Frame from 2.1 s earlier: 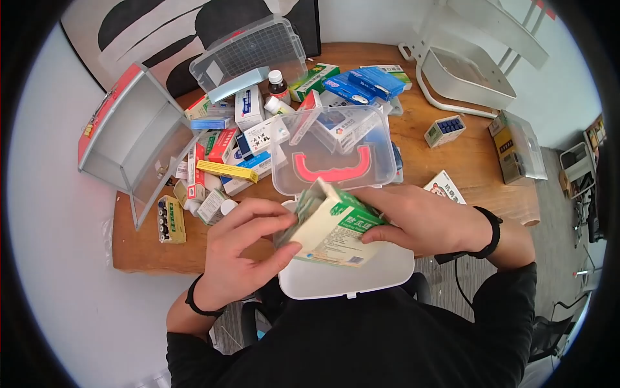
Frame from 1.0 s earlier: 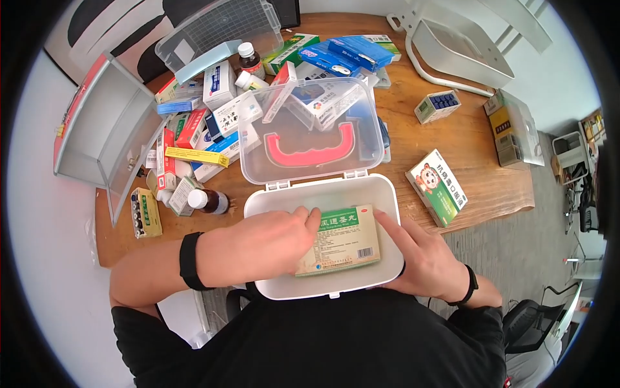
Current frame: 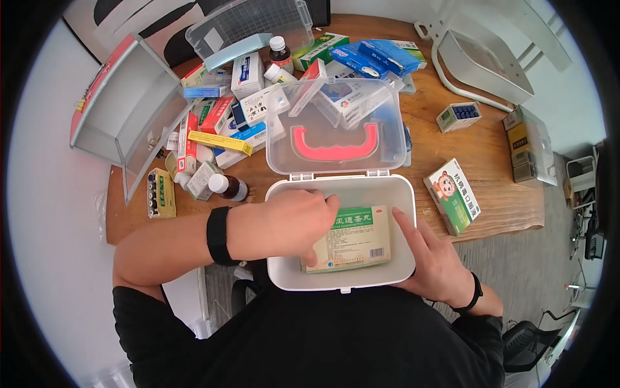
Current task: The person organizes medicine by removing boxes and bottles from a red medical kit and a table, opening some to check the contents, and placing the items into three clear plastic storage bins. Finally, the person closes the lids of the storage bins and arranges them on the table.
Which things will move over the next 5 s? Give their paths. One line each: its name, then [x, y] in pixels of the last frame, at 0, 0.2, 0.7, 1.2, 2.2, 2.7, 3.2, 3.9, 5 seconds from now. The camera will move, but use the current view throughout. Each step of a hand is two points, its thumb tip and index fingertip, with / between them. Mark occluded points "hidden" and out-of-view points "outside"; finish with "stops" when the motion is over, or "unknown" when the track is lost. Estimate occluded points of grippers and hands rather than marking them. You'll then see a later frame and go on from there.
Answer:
cream and green medicine box: [349, 239] [351, 238] [373, 219] [372, 222] [367, 228] [370, 241] [349, 230] [353, 237] [349, 236]
left hand: [305, 253]/[316, 214] [313, 253]/[323, 214] [326, 235]/[355, 205] [315, 269]/[331, 254] [327, 288]/[350, 273] [318, 274]/[333, 253] [318, 244]/[326, 218] [316, 226]/[341, 208] [199, 202]/[183, 189]
right hand: [385, 277]/[397, 209] [385, 281]/[397, 209] [388, 253]/[397, 180] [389, 224]/[386, 185] [386, 222]/[383, 191] [384, 236]/[382, 204] [406, 237]/[414, 195] [398, 266]/[407, 241] [441, 245]/[440, 224]

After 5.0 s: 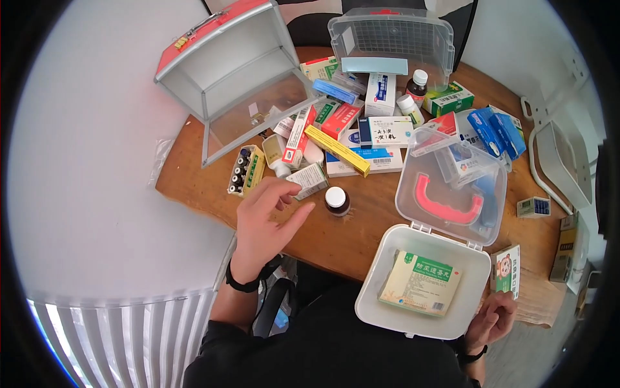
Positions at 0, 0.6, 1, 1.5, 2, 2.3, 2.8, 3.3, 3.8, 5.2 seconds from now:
green and white box with cartoon tiger: [506, 271] [506, 271] [506, 271] [506, 271] [505, 273] [513, 271] [425, 286] [424, 286] [427, 290] [437, 288]
left hand: [307, 207]/[297, 188] [325, 150]/[338, 132] [327, 154]/[339, 139] [350, 249]/[346, 244] [367, 260]/[362, 252] [361, 257]/[357, 251] [395, 297]/[406, 286] [399, 310]/[421, 259] [397, 307]/[421, 260] [374, 324]/[385, 291]
right hand: [491, 318]/[493, 300] [495, 291]/[484, 296] [477, 284]/[472, 292] [469, 284]/[469, 295] [499, 288]/[525, 272] [502, 291]/[528, 270] [430, 321]/[444, 275] [431, 306]/[449, 264] [435, 304]/[446, 266] [491, 226]/[502, 198]

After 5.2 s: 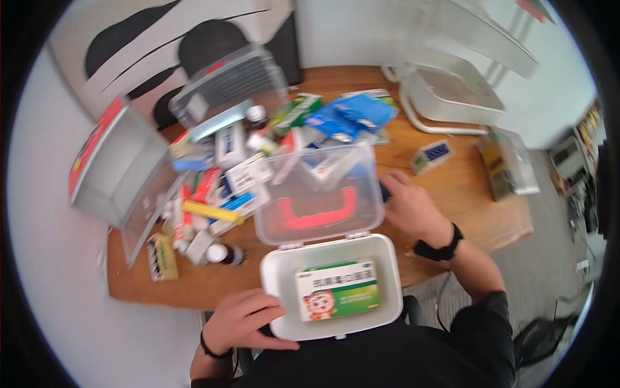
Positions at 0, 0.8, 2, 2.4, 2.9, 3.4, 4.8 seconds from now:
green and white box with cartoon tiger: [337, 290] [345, 284] [402, 286] [401, 282] [401, 282] [401, 282] [392, 278]
white storage bin with clear lid and pink handle: [331, 282] [344, 272] [405, 276] [404, 273] [401, 273] [402, 272] [399, 268]
flat red and white medicine box: [288, 154] [288, 154] [288, 154] [288, 154] [288, 158] [287, 162] [291, 183]
large white box with blue picture: [332, 163] [332, 163] [332, 163] [332, 163] [332, 163] [348, 155] [349, 164]
left hand: [296, 340]/[282, 313] [263, 331]/[243, 313] [303, 313]/[335, 305] [294, 304]/[317, 291] [308, 199]/[310, 156] [337, 189]/[341, 160] [293, 114]/[287, 119]
right hand: [380, 206]/[377, 175] [409, 189]/[401, 187] [466, 236]/[462, 228] [465, 235]/[457, 232] [466, 232]/[455, 229] [469, 233]/[457, 229] [464, 225]/[453, 223]

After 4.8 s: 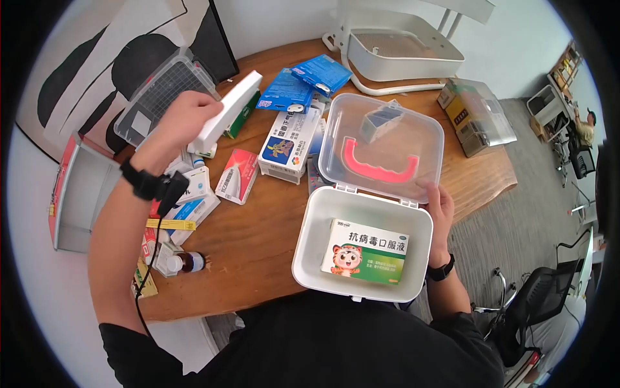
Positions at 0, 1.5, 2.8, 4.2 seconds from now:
green and white box with cartoon tiger: [366, 252] [351, 256] stops
white storage bin with clear lid and pink handle: [364, 242] [355, 240] [309, 254] [304, 259]
white inner tray: [227, 111] [357, 221] [302, 234] [297, 239]
left hand: [217, 107]/[216, 113] [301, 235]/[277, 194] [242, 257]/[242, 224] [149, 251]/[140, 253]
right hand: [430, 183]/[417, 183] [419, 203]/[407, 177] [347, 209]/[339, 177] [369, 198]/[362, 169]

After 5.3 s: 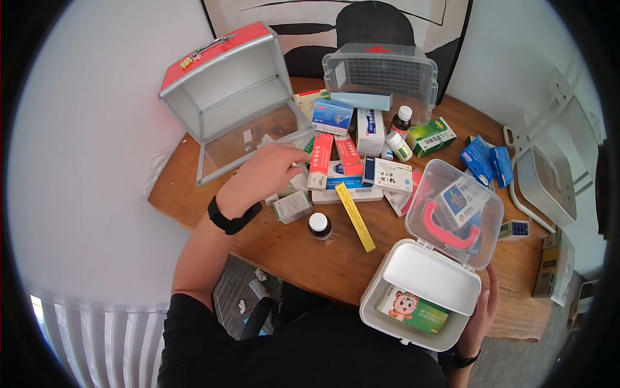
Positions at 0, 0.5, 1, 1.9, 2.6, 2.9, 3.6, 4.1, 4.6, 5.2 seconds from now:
white inner tray: [432, 276] [432, 276] [432, 276] [432, 276] [428, 285] [428, 283] [417, 281] stops
white oblong case with gray strap: hidden hidden [282, 151] [419, 264] [407, 264] stops
small dark blue case: hidden hidden hidden hidden hidden hidden hidden [475, 247] [454, 302] [450, 295]
left hand: [300, 172]/[307, 160] [290, 184]/[309, 173] [276, 169]/[288, 144] [404, 274]/[424, 258] [398, 293]/[416, 269] [396, 293]/[411, 270] [372, 326]/[380, 320] [362, 326]/[368, 322] [363, 327]/[369, 322] [368, 329]/[368, 320]
right hand: [487, 286]/[489, 263] [489, 287]/[491, 263] [486, 288]/[489, 264] [476, 296]/[496, 277] [449, 316]/[466, 294] [450, 315]/[465, 299] [495, 265]/[500, 255] [465, 250]/[478, 224] [453, 317]/[461, 285] [457, 313]/[458, 298]

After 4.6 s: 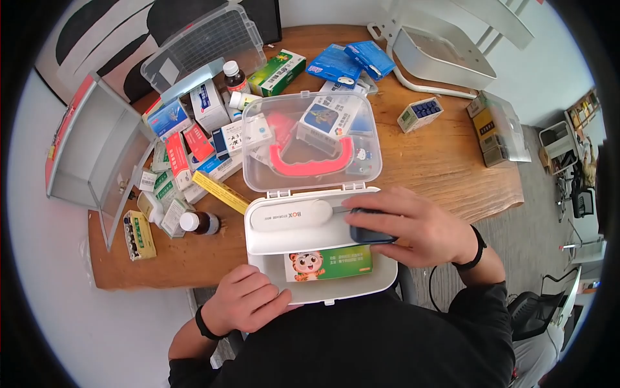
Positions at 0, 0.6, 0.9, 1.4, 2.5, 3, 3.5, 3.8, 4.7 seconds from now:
green and white box with cartoon tiger: [328, 264] [328, 264] [333, 262] [348, 256] [340, 259] stops
white storage bin with clear lid and pink handle: [323, 246] [323, 246] [323, 246] [317, 244] [281, 255] [295, 254] [310, 240] [314, 244] [318, 255]
small white bottle with green label: [244, 101] [244, 101] [244, 101] [244, 101] [244, 101] [250, 135] [264, 199] [282, 263] hidden
left hand: [290, 299]/[286, 293] [293, 300]/[282, 292] [290, 284]/[291, 258] [282, 292]/[297, 255] [235, 301]/[224, 276] [237, 107]/[237, 105] [237, 111]/[247, 93] [245, 285]/[256, 254] [266, 279]/[267, 267]
right hand: [381, 245]/[357, 209] [387, 236]/[371, 222] [400, 225]/[398, 178] [387, 232]/[388, 181] [388, 163]/[371, 165] [387, 169]/[372, 164] stops

